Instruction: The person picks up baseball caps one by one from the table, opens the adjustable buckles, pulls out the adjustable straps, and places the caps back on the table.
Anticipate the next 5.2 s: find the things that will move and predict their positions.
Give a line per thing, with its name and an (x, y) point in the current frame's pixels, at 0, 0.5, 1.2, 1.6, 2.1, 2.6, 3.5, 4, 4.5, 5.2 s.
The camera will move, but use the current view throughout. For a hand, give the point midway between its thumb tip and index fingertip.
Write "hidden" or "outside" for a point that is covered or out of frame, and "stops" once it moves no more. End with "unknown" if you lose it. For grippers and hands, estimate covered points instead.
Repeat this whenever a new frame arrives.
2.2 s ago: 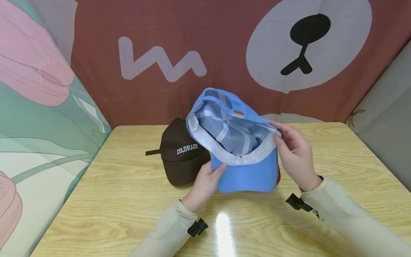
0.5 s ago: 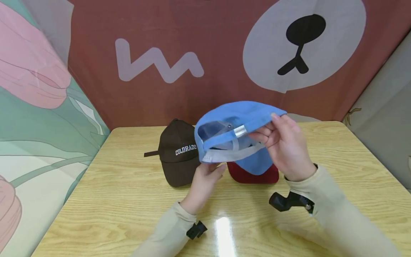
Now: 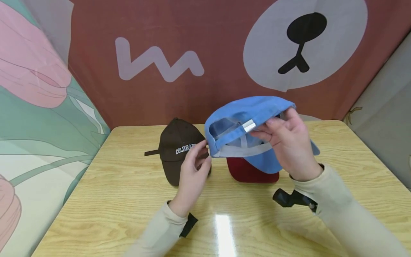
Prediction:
light blue baseball cap: (252, 131) (251, 141) (243, 149) (241, 150) (232, 156) (231, 163) (224, 173) (218, 154) (223, 158) (225, 164)
left hand: (211, 149) (230, 139) (232, 158) (230, 159) (225, 151) (221, 142) (209, 126) (212, 119) (215, 122) (216, 125)
right hand: (268, 114) (256, 126) (244, 141) (244, 139) (239, 137) (224, 134) (228, 128) (228, 116) (228, 121) (229, 120)

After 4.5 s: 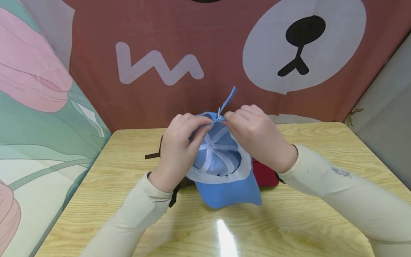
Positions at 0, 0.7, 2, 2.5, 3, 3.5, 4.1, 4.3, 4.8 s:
light blue baseball cap: (222, 161) (224, 167) (227, 173) (226, 172) (224, 174) (227, 175) (229, 172) stops
left hand: (213, 125) (214, 128) (215, 130) (215, 131) (215, 133) (215, 134) (213, 133) stops

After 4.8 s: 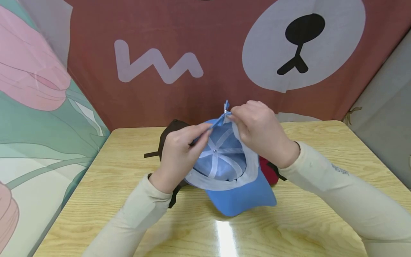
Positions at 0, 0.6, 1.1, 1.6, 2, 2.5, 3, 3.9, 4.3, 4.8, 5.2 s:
light blue baseball cap: (229, 168) (228, 165) (229, 166) (230, 166) (230, 163) (230, 162) (232, 158) (229, 145) (226, 145) (225, 146) (215, 139)
left hand: (213, 130) (213, 131) (214, 132) (214, 131) (214, 132) (214, 133) (212, 135) (208, 140) (195, 135) (195, 147) (188, 140)
right hand: (232, 118) (234, 119) (236, 118) (236, 116) (238, 115) (240, 114) (244, 106) (246, 101) (247, 103) (249, 107) (244, 125)

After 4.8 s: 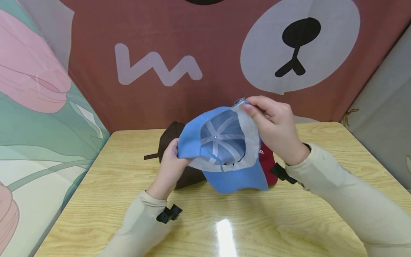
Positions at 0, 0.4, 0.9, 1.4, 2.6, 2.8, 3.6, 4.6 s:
light blue baseball cap: (223, 147) (214, 140) (206, 142) (203, 140) (206, 136) (207, 136) (217, 140) (239, 136)
left hand: (194, 148) (187, 141) (186, 134) (180, 128) (182, 121) (184, 122) (184, 126) (198, 145)
right hand: (246, 109) (241, 126) (234, 143) (241, 145) (227, 176) (223, 179) (239, 170) (288, 152)

